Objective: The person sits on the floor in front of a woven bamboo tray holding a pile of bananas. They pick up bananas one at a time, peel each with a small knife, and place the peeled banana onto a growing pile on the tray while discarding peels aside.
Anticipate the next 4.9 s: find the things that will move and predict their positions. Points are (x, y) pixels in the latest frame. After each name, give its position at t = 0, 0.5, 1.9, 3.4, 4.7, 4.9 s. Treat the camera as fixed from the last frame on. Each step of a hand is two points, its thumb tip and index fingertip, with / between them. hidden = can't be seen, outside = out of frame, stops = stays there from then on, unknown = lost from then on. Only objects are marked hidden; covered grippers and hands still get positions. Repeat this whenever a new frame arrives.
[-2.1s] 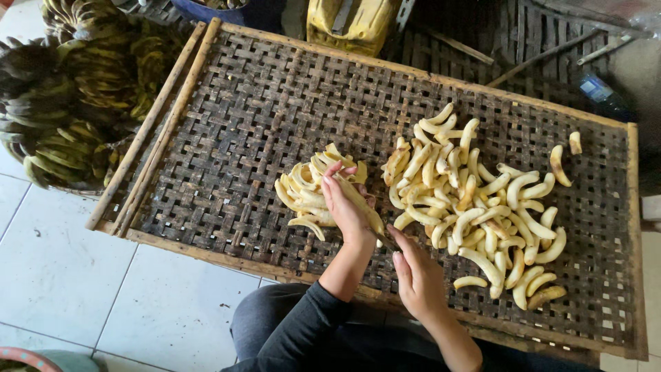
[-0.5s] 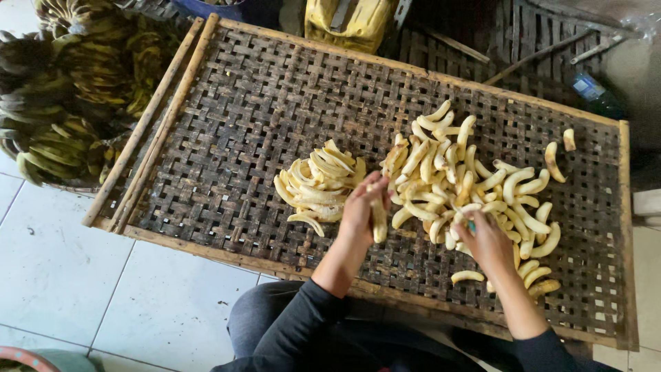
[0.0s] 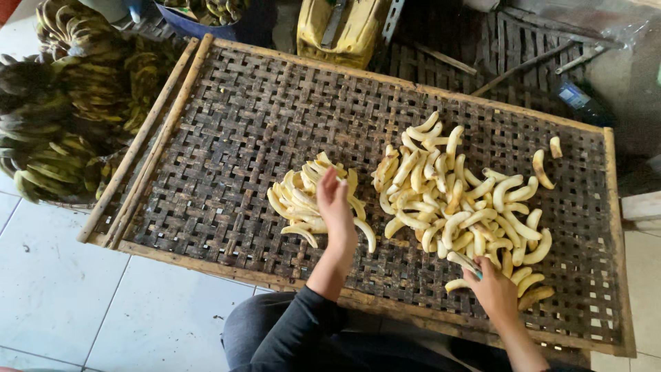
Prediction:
small knife with teal handle: (476, 273) (411, 217) hidden (438, 181) (380, 243) (380, 242)
peeled banana: (462, 261) (372, 204) (362, 206) (305, 190) hidden hidden
left hand: (345, 181)/(333, 167) (350, 178)/(365, 162) (335, 179)/(347, 173) (280, 183)/(294, 170) (330, 173)/(341, 161) (330, 176)/(343, 169)
right hand: (464, 269)/(478, 259) (395, 221)/(390, 225) (381, 227)/(376, 201) (429, 187)/(443, 163) (386, 253)/(386, 225) (385, 253)/(383, 225)

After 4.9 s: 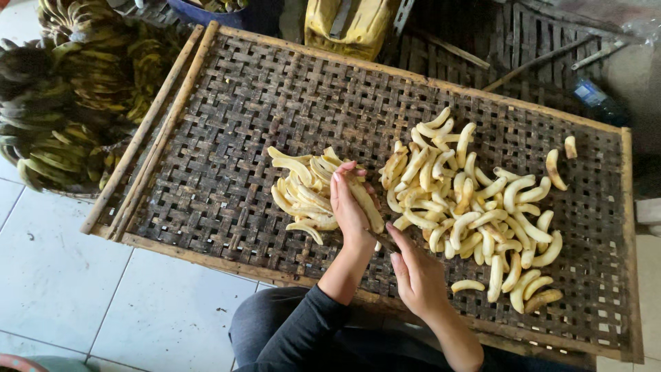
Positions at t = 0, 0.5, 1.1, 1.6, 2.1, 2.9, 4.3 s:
small knife with teal handle: (388, 243) hidden hidden (472, 186) (457, 192) (382, 235) (384, 173)
peeled banana: (365, 200) (375, 210) (387, 216) (330, 187) hidden hidden hidden
browned peeled banana: hidden hidden hidden hidden (435, 189) (364, 200) (369, 191)
left hand: (338, 173)/(352, 166) (349, 181)/(364, 178) (371, 186)/(388, 176) (314, 170)/(325, 163) (388, 172)/(393, 158) (338, 178)/(354, 167) (348, 173)/(370, 158)
right hand: (394, 254)/(393, 225) (391, 227)/(387, 202) (397, 205)/(399, 184) (457, 184)/(479, 184) (437, 196)/(441, 204) (389, 242)/(385, 216) (390, 177)/(390, 154)

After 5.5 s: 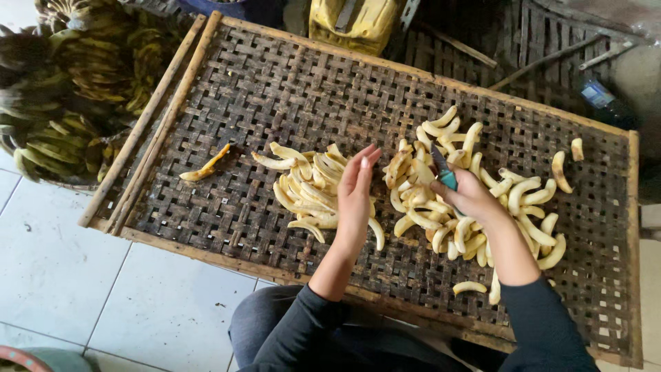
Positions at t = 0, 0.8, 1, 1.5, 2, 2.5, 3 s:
small knife with teal handle: (445, 174) (382, 239) (381, 236) (393, 203) (401, 179) (408, 160) (439, 171)
peeled banana: (424, 174) (357, 196) (359, 195) (370, 205) (381, 212) (390, 201) (339, 182)
left hand: (365, 161)/(372, 146) (317, 170)/(333, 160) (318, 167)/(338, 159) (336, 169)/(351, 170) (361, 171)/(373, 178) (372, 184)/(391, 175) (361, 188)/(356, 178)
right hand: (428, 185)/(428, 178) (390, 248)/(385, 220) (391, 247)/(386, 220) (389, 224)/(382, 199) (390, 203)/(386, 179) (413, 168)/(415, 147) (431, 176)/(457, 157)

